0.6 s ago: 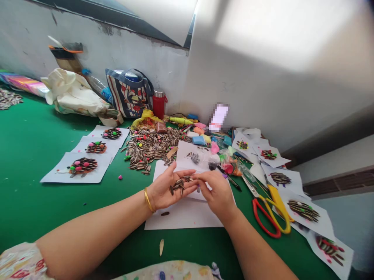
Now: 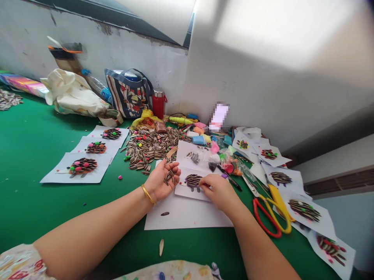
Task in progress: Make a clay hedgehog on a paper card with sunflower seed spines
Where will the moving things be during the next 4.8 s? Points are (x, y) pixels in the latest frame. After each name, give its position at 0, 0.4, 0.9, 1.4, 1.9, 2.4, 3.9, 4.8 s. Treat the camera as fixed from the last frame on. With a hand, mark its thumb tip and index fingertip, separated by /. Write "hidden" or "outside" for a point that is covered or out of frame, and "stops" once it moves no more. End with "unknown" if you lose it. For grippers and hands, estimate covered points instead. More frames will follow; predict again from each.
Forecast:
handful of sunflower seeds: (170, 177) (170, 176) (171, 177) (176, 179) (176, 192) hidden (172, 179) (181, 181)
single sunflower seed: hidden hidden hidden hidden (181, 187) (192, 182) (203, 180) hidden
left hand: (166, 160)/(176, 163) (167, 160)/(177, 164) (168, 160)/(177, 164) (171, 160)/(183, 165) (181, 167)/(194, 175) (195, 179)/(189, 183) (177, 164)/(182, 168) (177, 161)/(194, 169)
right hand: (203, 185)/(199, 187) (201, 185)/(199, 187) (200, 185)/(199, 188) (198, 184)/(197, 187) (186, 189)/(183, 190) (194, 184)/(191, 183) (205, 180)/(205, 183) (191, 185)/(188, 186)

